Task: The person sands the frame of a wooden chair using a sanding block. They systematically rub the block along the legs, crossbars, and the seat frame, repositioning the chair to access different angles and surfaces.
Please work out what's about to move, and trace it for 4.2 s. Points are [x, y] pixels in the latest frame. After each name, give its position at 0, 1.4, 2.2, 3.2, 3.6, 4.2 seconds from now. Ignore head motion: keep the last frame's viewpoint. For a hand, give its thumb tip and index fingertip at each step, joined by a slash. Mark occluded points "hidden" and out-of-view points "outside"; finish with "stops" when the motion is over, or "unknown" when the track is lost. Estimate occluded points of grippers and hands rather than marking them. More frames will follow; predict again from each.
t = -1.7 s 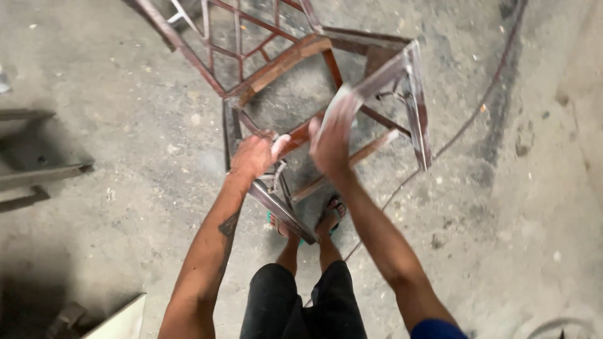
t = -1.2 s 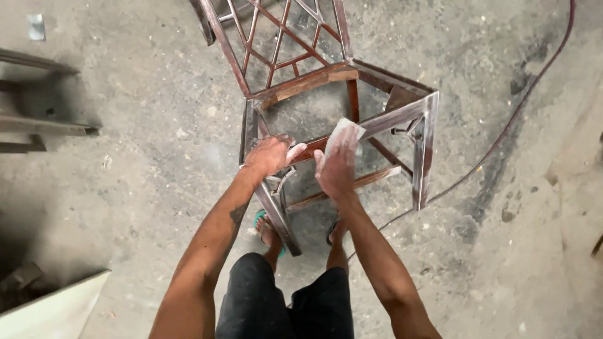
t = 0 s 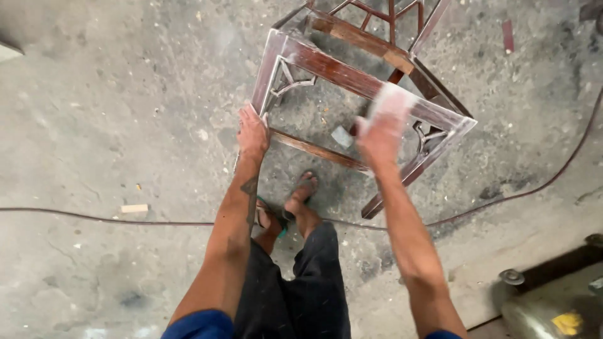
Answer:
wooden chair frame with lattice back: [356, 77] [334, 68] [347, 63] [367, 104] [359, 80] [366, 67]
white sanding pad: [393, 106] [317, 79] [402, 116] [415, 174] [357, 126] [361, 76]
left hand: [267, 115]/[247, 104] [269, 114]/[259, 110] [254, 130]/[246, 116] [420, 191]/[408, 181] [371, 136]/[356, 119] [383, 72]/[346, 72]
right hand: [355, 118]/[388, 109] [301, 108]/[298, 73] [386, 138]/[386, 109] [421, 163]/[421, 165] [417, 110]/[439, 79] [407, 107]/[414, 93]

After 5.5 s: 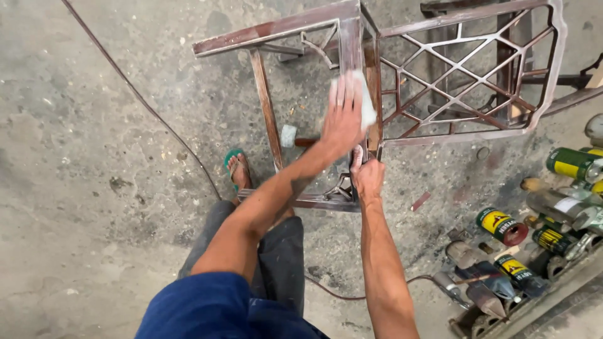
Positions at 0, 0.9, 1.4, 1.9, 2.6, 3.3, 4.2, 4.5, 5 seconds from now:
white sanding pad: [356, 99] [354, 49] [355, 62] [353, 104] [357, 72] [355, 45] [355, 107] [356, 57] [355, 93]
left hand: [366, 124]/[361, 80] [371, 73]/[356, 29] [355, 98]/[352, 42] [377, 124]/[357, 87] [364, 101]/[359, 53] [373, 71]/[358, 29] [369, 133]/[362, 89] [374, 84]/[359, 42] [370, 118]/[360, 79]

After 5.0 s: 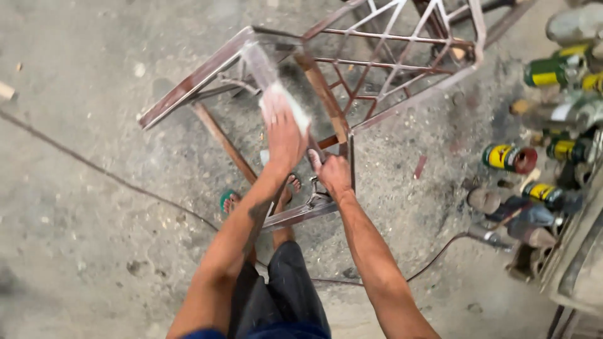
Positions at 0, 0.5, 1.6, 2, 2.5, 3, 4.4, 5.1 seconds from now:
white sanding pad: [286, 109] [286, 112] [277, 82] [273, 75] [288, 114] [269, 73] [263, 180] [258, 250]
left hand: [311, 124]/[284, 96] [312, 128]/[286, 107] [303, 98]/[270, 67] [301, 97]/[269, 65] [312, 134]/[287, 98] [294, 90]/[261, 55] [259, 183]/[258, 178] [257, 243]/[251, 246]
right hand: [312, 152]/[324, 164] [312, 153]/[322, 162] [309, 152]/[324, 167] [310, 152]/[328, 169] [316, 153]/[326, 160] [312, 153]/[324, 160] [316, 150]/[328, 149] [254, 262]/[258, 233]

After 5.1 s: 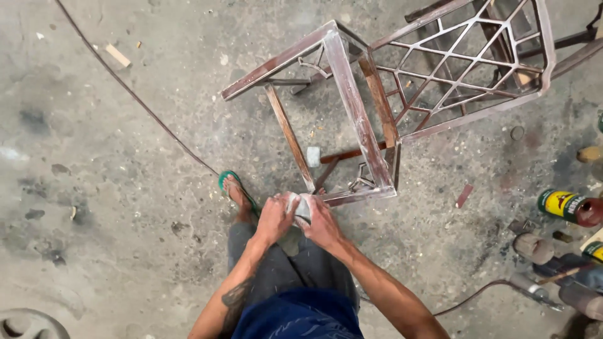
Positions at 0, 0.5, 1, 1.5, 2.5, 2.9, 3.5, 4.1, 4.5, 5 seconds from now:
wooden chair frame with lattice back: [360, 108] [360, 108] [359, 105] [363, 99] [358, 95] [358, 98] [356, 98] [356, 99] [358, 101] [360, 108]
white sanding pad: [300, 209] [254, 169] [359, 108] [346, 50] [340, 40] [340, 44] [341, 40] [342, 48] [342, 43] [341, 39]
left hand: [302, 200]/[294, 204] [250, 155]/[246, 164] [292, 80]/[269, 53] [284, 72]/[273, 57] [267, 68]/[273, 60] [269, 68]/[272, 59] [268, 68]/[271, 59] [266, 69]/[271, 60] [266, 71]/[271, 62] [271, 76]/[273, 63]
right hand: [294, 220]/[302, 196] [259, 168]/[269, 166] [349, 106]/[371, 110] [334, 51]/[355, 47] [335, 45]/[348, 39] [330, 45]/[350, 42] [330, 43]/[349, 39] [333, 48]/[353, 46] [333, 44]/[352, 42] [329, 38]/[348, 33]

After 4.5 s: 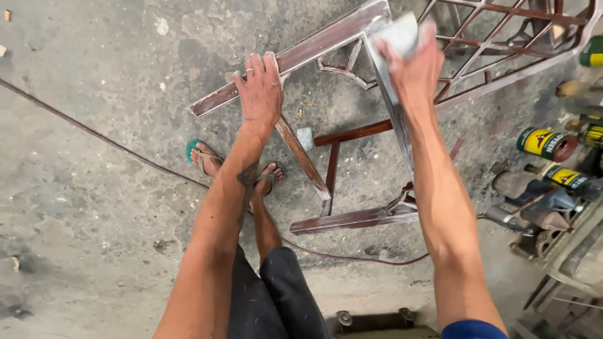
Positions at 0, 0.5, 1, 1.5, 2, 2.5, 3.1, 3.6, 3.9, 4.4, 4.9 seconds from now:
wooden chair frame with lattice back: [398, 105] [396, 109] [397, 106] [402, 110] [411, 124] [408, 112] [406, 113] [398, 113] [398, 111] [402, 111] [407, 107]
white sanding pad: [396, 37] [393, 29] [415, 119] [425, 153] [388, 199] [399, 97] [405, 89] [396, 62] stops
left hand: [263, 76]/[268, 60] [267, 79]/[268, 57] [266, 76]/[267, 58] [285, 72]/[265, 56] [377, 227]/[396, 195] [398, 132]/[406, 80] [421, 100]/[405, 73] [404, 78]/[391, 46] [405, 73]/[390, 43] [401, 93]/[397, 46] [398, 96]/[395, 48]
right hand: [380, 38]/[411, 33] [373, 28]/[404, 17] [402, 118]/[429, 113] [417, 155]/[440, 149] [386, 190]/[383, 179] [448, 154]/[436, 166] [448, 158]/[431, 168] [440, 153]/[427, 165] [440, 155]/[428, 165] [446, 155]/[433, 166] [449, 156]/[435, 169]

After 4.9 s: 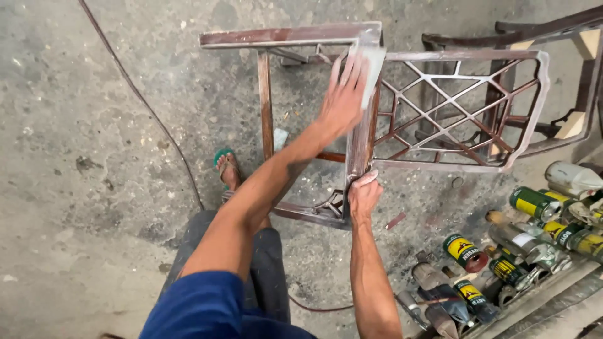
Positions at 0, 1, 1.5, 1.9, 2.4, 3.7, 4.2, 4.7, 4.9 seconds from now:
white sanding pad: [367, 73] [361, 88] [361, 79] [360, 85] [364, 73] [363, 80] [363, 105] [367, 82] [359, 139]
left hand: [356, 101]/[367, 59] [371, 100]/[365, 72] [366, 90]/[365, 64] [369, 96]/[366, 69] [364, 89]/[369, 60] [377, 93]/[370, 64] [380, 120]/[372, 92] [387, 102]/[373, 70] [376, 159]/[366, 126]

